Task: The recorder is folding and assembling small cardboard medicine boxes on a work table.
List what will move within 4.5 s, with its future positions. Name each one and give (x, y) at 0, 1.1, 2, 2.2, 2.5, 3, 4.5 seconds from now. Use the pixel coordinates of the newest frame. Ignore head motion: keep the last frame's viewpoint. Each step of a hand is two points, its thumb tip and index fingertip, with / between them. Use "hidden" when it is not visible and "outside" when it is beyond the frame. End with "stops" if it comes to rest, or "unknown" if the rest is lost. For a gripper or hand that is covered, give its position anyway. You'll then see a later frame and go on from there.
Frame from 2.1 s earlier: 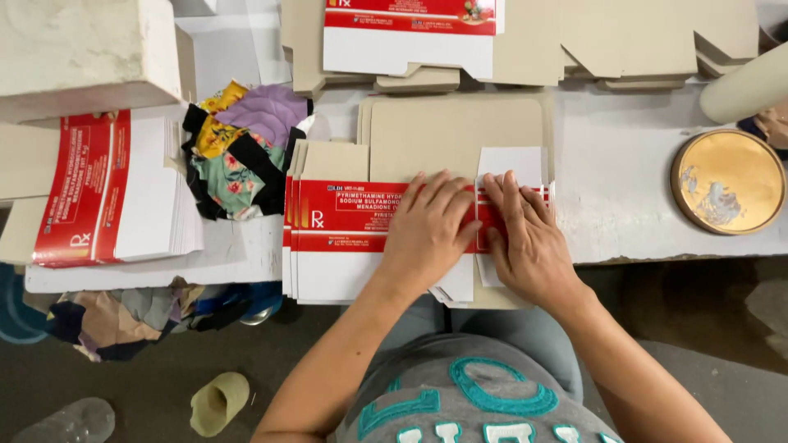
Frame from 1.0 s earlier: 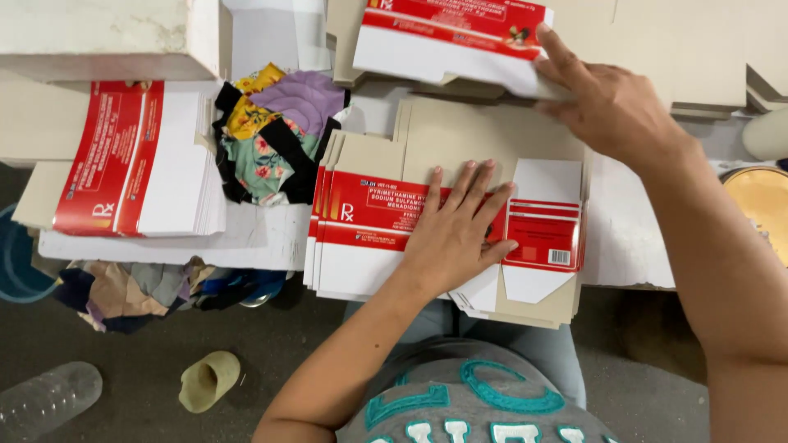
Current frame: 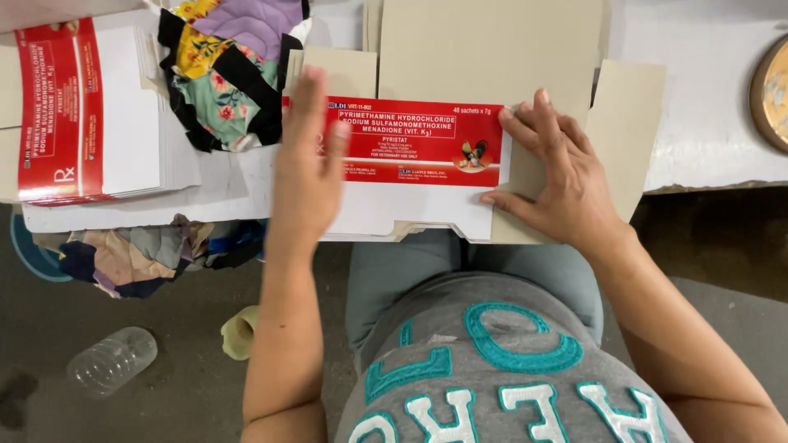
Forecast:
red and white medicine carton blank: (462, 126) (488, 124) (497, 112) (492, 106) (479, 106) (474, 107) (476, 115)
left hand: (336, 118)/(315, 68) (490, 116)/(482, 105) (518, 108)/(494, 88) (517, 103)/(495, 83) (515, 104)/(495, 86) (511, 107)/(491, 87) (506, 117)/(488, 94)
right hand: (482, 203)/(545, 92) (684, 138)/(780, 80) (781, 124)/outside (578, 156)/(592, 103) (546, 135)/(528, 99) (550, 189)/(518, 155) (683, 170)/(781, 97)

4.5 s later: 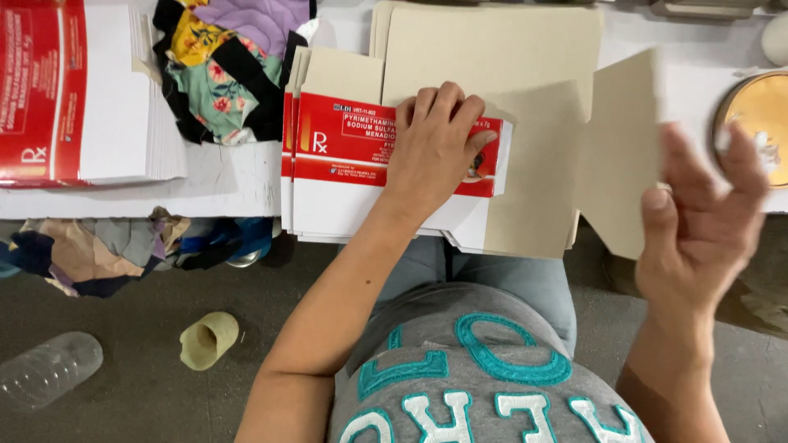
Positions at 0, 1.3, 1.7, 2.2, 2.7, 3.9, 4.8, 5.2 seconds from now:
red and white medicine carton blank: (468, 130) (445, 133) (447, 132) (442, 150) (434, 148) hidden hidden hidden
red and white medicine carton blank: outside outside outside outside outside (464, 141) (476, 148) (475, 145)
left hand: (493, 135)/(477, 111) (484, 134)/(475, 115) (501, 211)/(488, 172) (509, 203)/(506, 118) (499, 201)/(499, 116) (380, 133)/(348, 79) (485, 135)/(481, 111) (485, 132)/(479, 110)
right hand: (654, 196)/(738, 137) (465, 224)/(535, 109) (521, 163)/(545, 99) outside (581, 24)/outside (470, 216)/(533, 119) (744, 165)/outside (728, 180)/(779, 155)

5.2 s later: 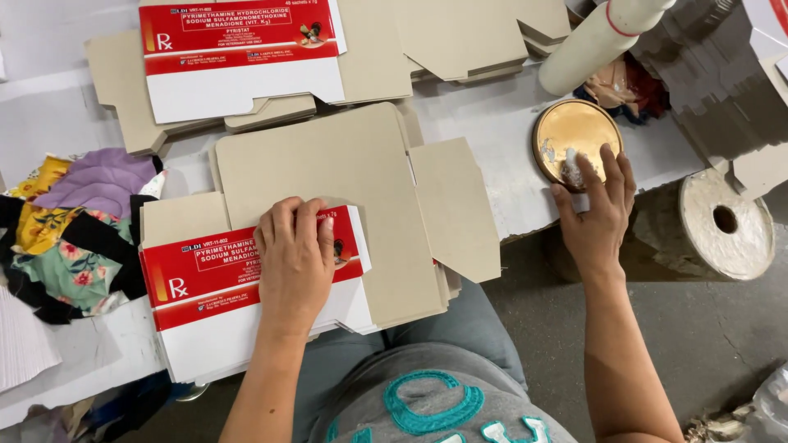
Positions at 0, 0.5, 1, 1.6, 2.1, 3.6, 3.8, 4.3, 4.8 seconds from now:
red and white medicine carton blank: (327, 236) (321, 226) (301, 233) (303, 235) (309, 234) (290, 239) (285, 240) (292, 244) (300, 235)
left hand: (333, 222)/(322, 205) (337, 213)/(326, 195) (333, 217)/(323, 201) (330, 218)/(317, 199) (329, 218)/(316, 200) (332, 215)/(318, 203) (330, 216)/(316, 200) (113, 222)/(81, 196) (87, 208)/(56, 193)
right hand: (554, 188)/(578, 160) (443, 229)/(447, 180) (358, 246)/(345, 208) (373, 306)/(360, 269) (382, 308)/(371, 276) (347, 305)/(357, 187) (340, 299)/(354, 192) (366, 242)/(358, 186) (364, 240)/(356, 186)

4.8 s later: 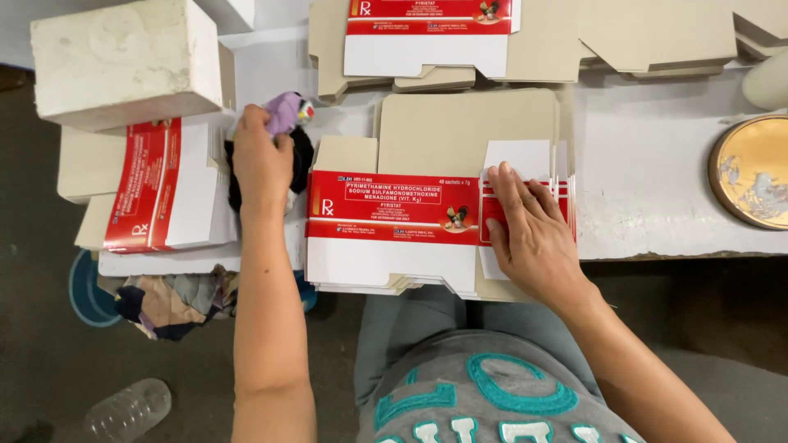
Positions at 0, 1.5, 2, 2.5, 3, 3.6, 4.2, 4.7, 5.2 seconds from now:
red and white medicine carton blank: (510, 34) hidden (493, 67) (469, 125) (445, 187) (453, 195) (455, 194) (462, 195) (451, 198)
multicolored patchwork rag: (271, 154) (279, 171) stops
left hand: (284, 142)/(270, 125) (459, 211)/(466, 179) (489, 250)/(480, 186) (483, 251)/(473, 184) (331, 184)/(321, 145) (394, 206)/(367, 158) (398, 215)/(374, 162) (460, 187)/(455, 173) (463, 190)/(448, 180)
right hand: (494, 220)/(505, 166) (458, 266)/(504, 166) (494, 91)/(500, 48) unknown

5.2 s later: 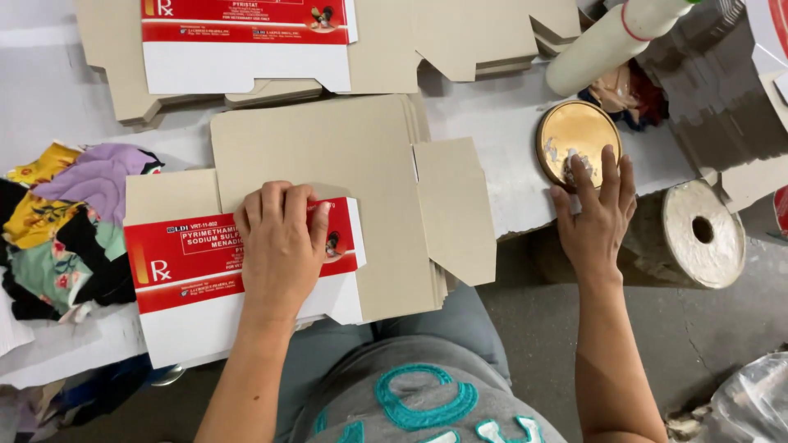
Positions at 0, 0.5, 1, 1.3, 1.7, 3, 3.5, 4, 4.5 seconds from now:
red and white medicine carton blank: (315, 224) (324, 211) (316, 214) (316, 214) (320, 213) (299, 222) stops
right hand: (555, 193)/(574, 162) (463, 222)/(478, 174) (355, 251)/(349, 201) (359, 264)/(354, 215) (364, 315)/(355, 264) (366, 244)/(360, 195) (346, 302)/(366, 184) stops

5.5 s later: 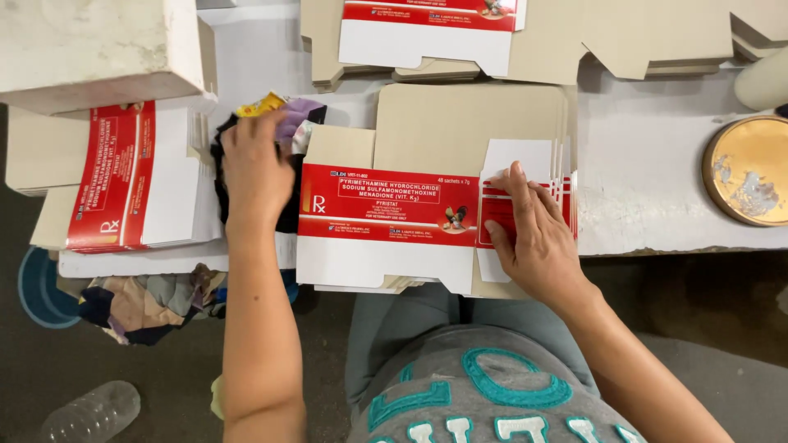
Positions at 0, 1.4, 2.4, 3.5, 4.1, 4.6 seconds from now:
red and white medicine carton blank: (512, 34) (512, 34) (512, 34) (465, 174) (465, 187) (463, 183)
multicolored patchwork rag: (265, 160) (391, 256) (263, 145) stops
left hand: (278, 151)/(277, 133) (456, 283)/(463, 254) (489, 242)/(487, 181) (355, 174)/(362, 159) (386, 196)/(366, 147) (386, 203)/(367, 154)
right hand: (490, 221)/(519, 163) (492, 222)/(519, 166) (475, 258)/(515, 157) (485, 235)/(510, 170) (471, 261)/(502, 172) (472, 264)/(501, 172)

